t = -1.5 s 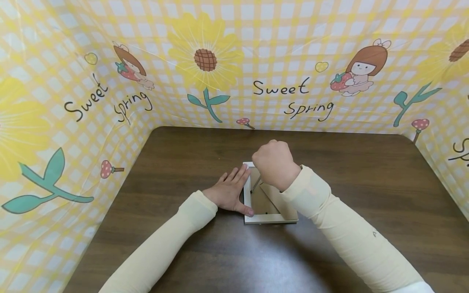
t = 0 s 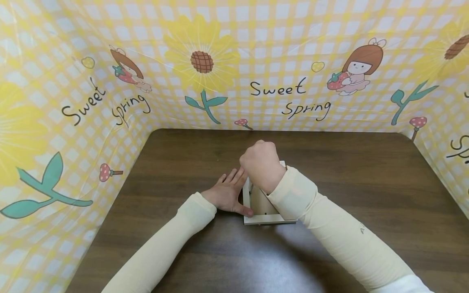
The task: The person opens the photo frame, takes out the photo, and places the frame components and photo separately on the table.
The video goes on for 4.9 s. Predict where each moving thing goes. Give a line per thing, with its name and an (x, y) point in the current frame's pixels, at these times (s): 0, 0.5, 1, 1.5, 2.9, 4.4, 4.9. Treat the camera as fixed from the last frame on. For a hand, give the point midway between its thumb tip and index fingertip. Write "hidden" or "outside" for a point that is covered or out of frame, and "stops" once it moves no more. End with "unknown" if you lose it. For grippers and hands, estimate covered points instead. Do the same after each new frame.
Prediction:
black and yellow screwdriver: (261, 180) (264, 179) (283, 185) (290, 183) (280, 184) (273, 189) (275, 189)
right hand: (245, 168) (267, 171) (288, 187) (292, 188) (279, 190) (271, 196) (272, 196)

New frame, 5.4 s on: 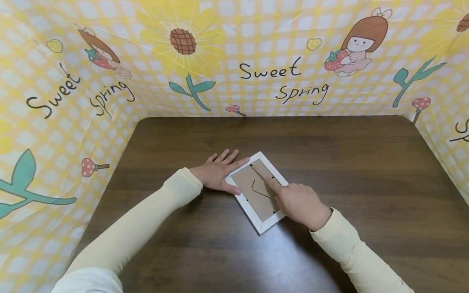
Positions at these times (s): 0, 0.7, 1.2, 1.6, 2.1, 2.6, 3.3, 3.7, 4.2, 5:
white photo frame: (260, 191) hidden hidden hidden hidden hidden (261, 191) (261, 191) (260, 188) (258, 178)
black and yellow screwdriver: (266, 181) (271, 171) (264, 163) (257, 158) (254, 158) (251, 158) (263, 161) (272, 167) (281, 160) (264, 160)
right hand: (264, 188) (262, 170) (253, 161) (250, 155) (249, 150) (246, 145) (255, 163) (265, 166) (274, 143) (256, 132)

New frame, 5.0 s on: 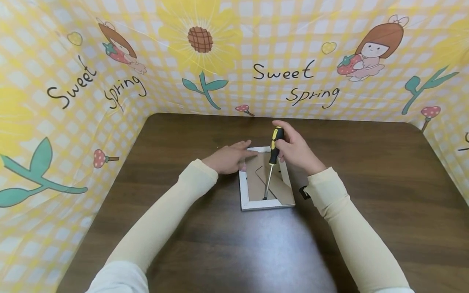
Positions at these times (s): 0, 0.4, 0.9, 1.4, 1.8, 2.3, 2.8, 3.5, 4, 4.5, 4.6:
black and yellow screwdriver: (273, 160) (279, 160) (271, 160) (263, 161) (263, 162) (261, 161) (264, 159) (264, 157) (269, 164) (269, 173) (270, 174)
left hand: (244, 161) (241, 175) (241, 181) (241, 181) unknown
right hand: (267, 132) (274, 134) (261, 133) (251, 137) (250, 139) (247, 138) (249, 135) (249, 141) (256, 150) (256, 162) (256, 164)

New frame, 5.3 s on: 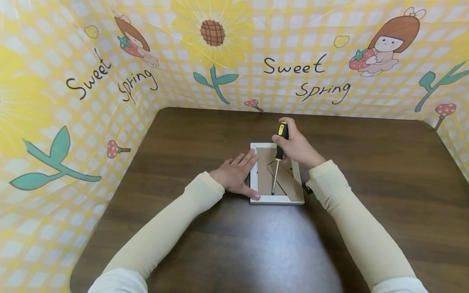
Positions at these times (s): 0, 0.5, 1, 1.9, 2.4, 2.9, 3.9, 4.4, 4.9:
black and yellow screwdriver: (279, 155) (278, 154) (279, 153) (278, 164) (293, 151) (284, 141) (244, 150) (242, 153) (241, 158)
right hand: (268, 128) (266, 128) (265, 135) (264, 155) (282, 133) (270, 129) (228, 149) (224, 152) (224, 159)

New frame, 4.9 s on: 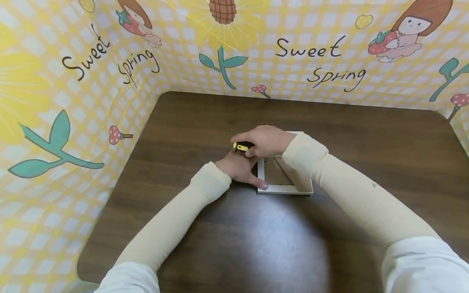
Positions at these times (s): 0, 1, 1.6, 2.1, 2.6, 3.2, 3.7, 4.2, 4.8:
black and yellow screwdriver: (249, 148) (273, 133) (284, 133) (296, 129) (306, 130) (313, 130) (338, 119) (357, 140) (358, 146)
right hand: (231, 149) (254, 135) (263, 131) (275, 123) (286, 119) (291, 119) (317, 100) (335, 140) (341, 143)

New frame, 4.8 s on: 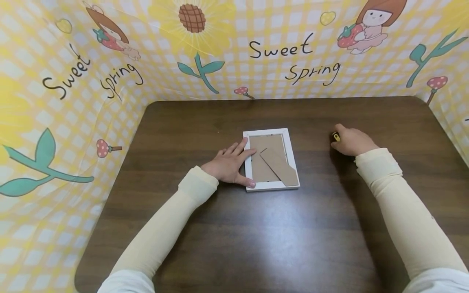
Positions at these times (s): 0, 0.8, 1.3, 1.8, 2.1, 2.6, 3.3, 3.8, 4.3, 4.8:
white photo frame: hidden (266, 155) (252, 151) (239, 147) (240, 147) (239, 145) (242, 144) (239, 142) (237, 141) (239, 133)
black and yellow screwdriver: (337, 138) (355, 158) stops
right hand: (323, 137) (275, 153) (258, 151) (246, 148) (245, 147) (253, 149) (256, 148) (252, 142) (250, 139) (252, 136)

